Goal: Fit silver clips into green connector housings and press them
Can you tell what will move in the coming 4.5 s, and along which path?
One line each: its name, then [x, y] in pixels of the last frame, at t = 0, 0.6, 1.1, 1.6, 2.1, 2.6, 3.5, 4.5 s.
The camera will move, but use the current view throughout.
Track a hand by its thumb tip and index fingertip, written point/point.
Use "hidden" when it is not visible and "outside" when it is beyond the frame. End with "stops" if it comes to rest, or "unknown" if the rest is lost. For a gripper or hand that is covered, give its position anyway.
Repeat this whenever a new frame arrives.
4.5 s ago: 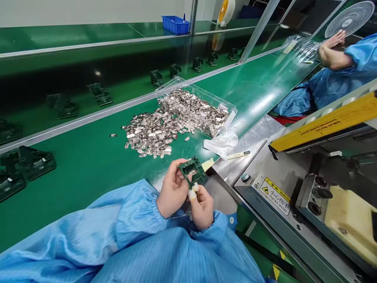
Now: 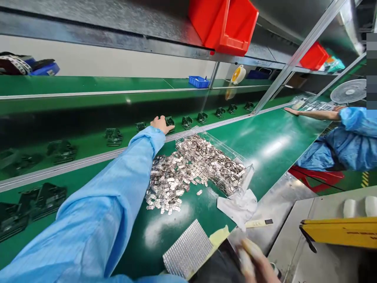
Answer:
green connector housing: [141, 126] [146, 126] [122, 245] [126, 246] [173, 255] [179, 264] [183, 279] [208, 245]
left hand: [175, 127]/[165, 118] [151, 126]/[147, 117] [130, 270]/[129, 219] [133, 266]/[138, 223] outside/[175, 241] [172, 272]/[178, 248] [182, 278]/[185, 256] [214, 258]/[207, 230]
right hand: [228, 230]/[225, 219] [205, 200]/[200, 197] [208, 203]/[207, 203] unknown

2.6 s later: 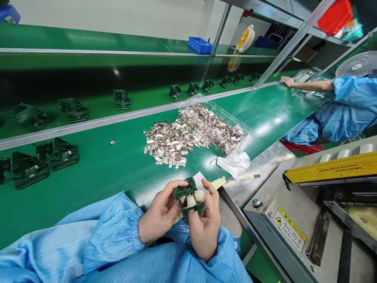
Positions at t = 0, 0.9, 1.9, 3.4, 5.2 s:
green connector housing: [190, 197] [193, 205] [210, 188] [200, 183] outside
left hand: [186, 199]/[189, 186] [193, 203]/[195, 191] [217, 192]/[211, 177] [206, 191]/[200, 175] outside
right hand: [192, 203]/[191, 201] [210, 212]/[212, 207] [200, 211]/[199, 214] [209, 220]/[209, 225] unknown

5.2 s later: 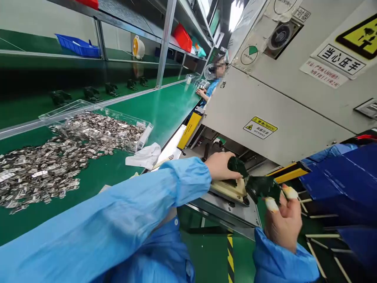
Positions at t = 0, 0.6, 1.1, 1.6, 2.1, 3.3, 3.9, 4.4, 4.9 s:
green connector housing: [237, 166] [166, 197] [152, 184] [13, 94] [19, 97] stops
green connector housing: [263, 188] [229, 170] stops
green connector housing: outside outside outside outside hidden [48, 204] [74, 209] [79, 207] [79, 213]
left hand: [243, 176]/[236, 157] [161, 209]/[171, 184] [141, 193]/[158, 169] [42, 105]/[9, 93] outside [51, 219]/[32, 200] [69, 220]/[57, 200] [68, 216]/[65, 200] [69, 217]/[66, 204]
right hand: [266, 196]/[283, 185] [260, 199]/[268, 190] unknown

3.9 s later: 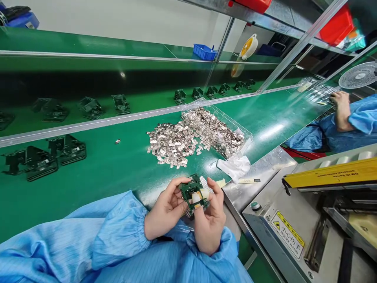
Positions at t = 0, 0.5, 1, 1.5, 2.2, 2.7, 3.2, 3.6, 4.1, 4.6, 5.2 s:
green connector housing: [194, 194] [194, 193] [192, 196] [190, 198] [208, 183] [209, 186] [208, 183] [210, 192] [207, 188] [214, 189] [212, 200]
left hand: [192, 203]/[191, 183] [190, 198]/[192, 184] [189, 197]/[189, 185] [190, 199]/[188, 189] [212, 189]/[205, 175] [212, 189]/[207, 176] [209, 187]/[207, 176] [208, 193]/[208, 181] [206, 187]/[203, 176] [204, 195]/[206, 181] [205, 200]/[206, 187]
right hand: [197, 201]/[194, 196] [196, 199]/[195, 195] [194, 201]/[193, 197] [190, 200]/[195, 197] [208, 208]/[204, 208] [196, 211]/[195, 212] [202, 216]/[199, 219] [224, 208]/[220, 206] [216, 197]/[214, 198] [213, 194]/[211, 191] [213, 196]/[222, 182]

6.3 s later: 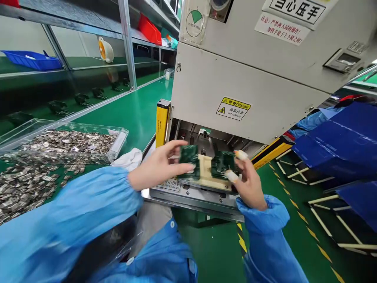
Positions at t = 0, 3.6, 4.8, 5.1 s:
green connector housing: [188, 160] outside stops
left hand: [192, 169]/[188, 147] outside outside outside

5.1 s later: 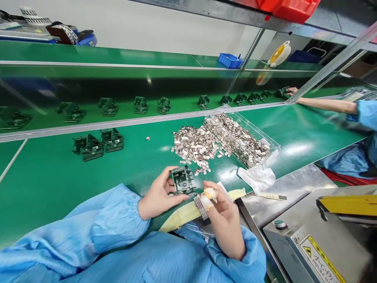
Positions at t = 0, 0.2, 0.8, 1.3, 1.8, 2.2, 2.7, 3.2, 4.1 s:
green connector housing: [183, 180] [195, 189] [200, 199] [198, 203] [215, 214] [228, 191] [231, 194] [227, 190] [230, 198]
left hand: [188, 197]/[181, 172] [200, 208]/[193, 179] [195, 202]/[200, 188] [197, 202]/[198, 192] [213, 213]/[214, 199] [226, 195]/[228, 181] [224, 195]/[231, 184] [224, 195]/[226, 181] [224, 200]/[226, 187]
right hand: [202, 198]/[200, 196] [204, 203]/[202, 201] [200, 204]/[199, 202] [199, 205]/[204, 203] [231, 226]/[229, 222] [218, 208]/[214, 219] [216, 217]/[215, 225] [228, 225]/[226, 225] [228, 200]/[227, 203]

